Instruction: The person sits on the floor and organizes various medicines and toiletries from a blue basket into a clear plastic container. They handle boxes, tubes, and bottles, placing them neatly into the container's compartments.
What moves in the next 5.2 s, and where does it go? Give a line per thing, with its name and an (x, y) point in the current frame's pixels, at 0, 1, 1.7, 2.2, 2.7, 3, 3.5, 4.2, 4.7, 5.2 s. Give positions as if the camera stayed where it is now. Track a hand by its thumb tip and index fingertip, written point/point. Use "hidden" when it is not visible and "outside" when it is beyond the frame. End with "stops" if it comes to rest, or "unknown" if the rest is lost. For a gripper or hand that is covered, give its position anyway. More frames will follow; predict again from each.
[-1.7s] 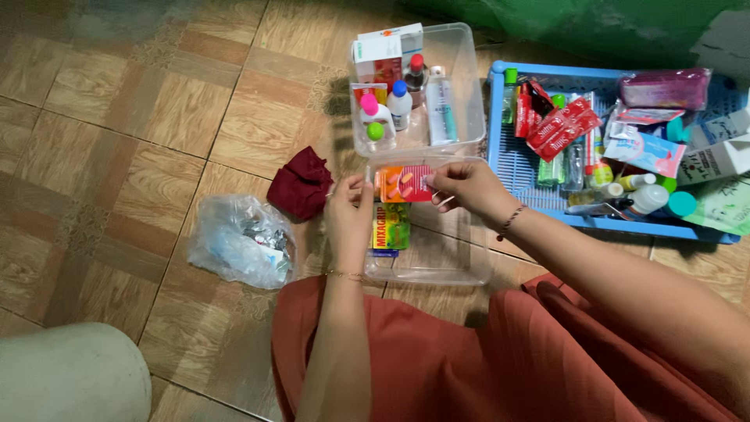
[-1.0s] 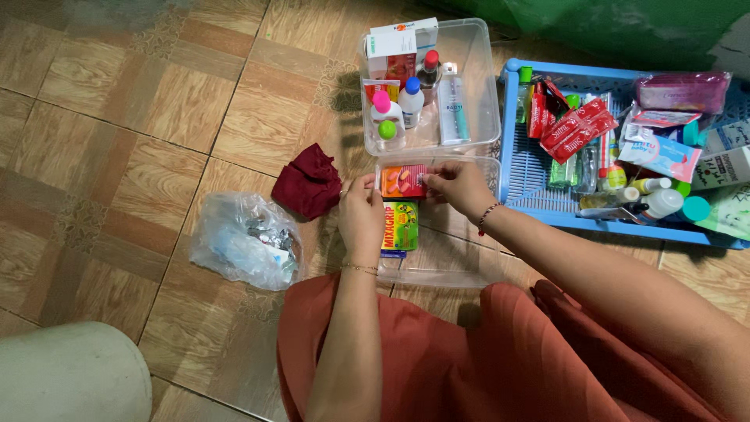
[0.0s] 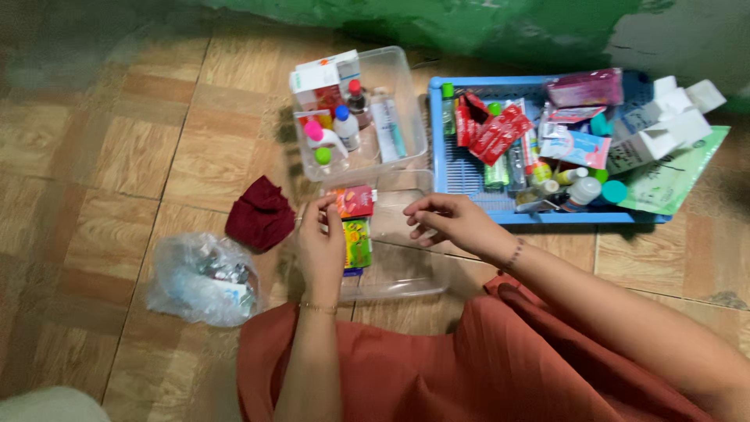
small silver pill strip with red stripes: (554, 132) (556, 115) (523, 148) (505, 176) (501, 177) (501, 194) (423, 209) (247, 248) (221, 282) hidden
left hand: (335, 207)/(335, 200) (521, 185)/(522, 180) (517, 181)/(505, 160) (486, 182)/(495, 186) (487, 184)/(493, 188) (488, 204)/(489, 197) (412, 224)/(405, 209) (232, 304)/(158, 303) (192, 300)/(187, 300) (195, 301)/(192, 301)
right hand: (420, 215)/(409, 215) (549, 141)/(563, 133) (540, 154)/(530, 163) (530, 182)/(515, 191) (522, 185)/(509, 193) (511, 196)/(506, 185) (445, 210)/(441, 203) (260, 243)/(261, 244) (218, 273)/(227, 271) (225, 276)/(223, 270)

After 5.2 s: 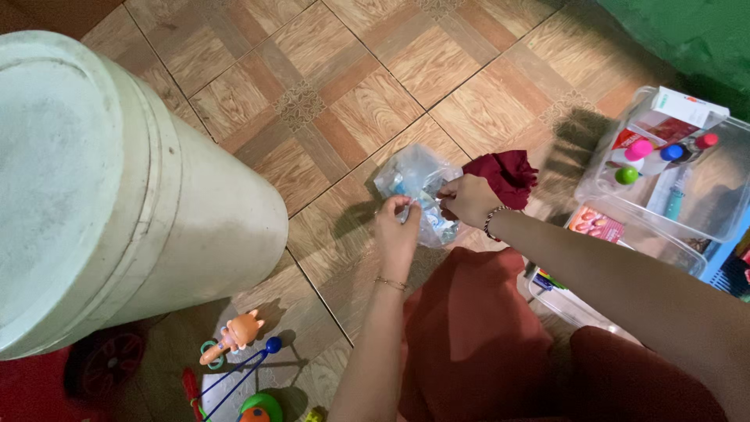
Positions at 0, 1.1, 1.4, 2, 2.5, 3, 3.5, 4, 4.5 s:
clear plastic bag of wrappers: (420, 191) (442, 200) stops
left hand: (417, 203)/(410, 201) (653, 212)/(648, 203) (742, 250)/(740, 242) outside outside outside outside outside outside
right hand: (445, 201)/(442, 195) (716, 238)/(694, 223) outside outside outside outside outside outside outside

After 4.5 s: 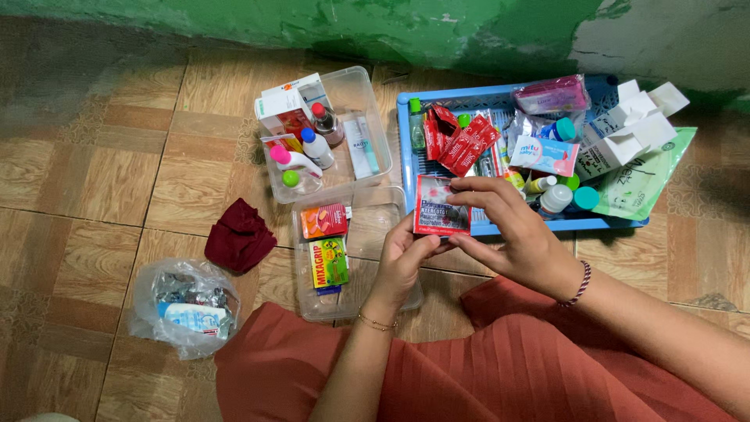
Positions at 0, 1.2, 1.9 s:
right hand: (454, 242)/(452, 199) (504, 163)/(490, 171) (466, 219)/(460, 202)

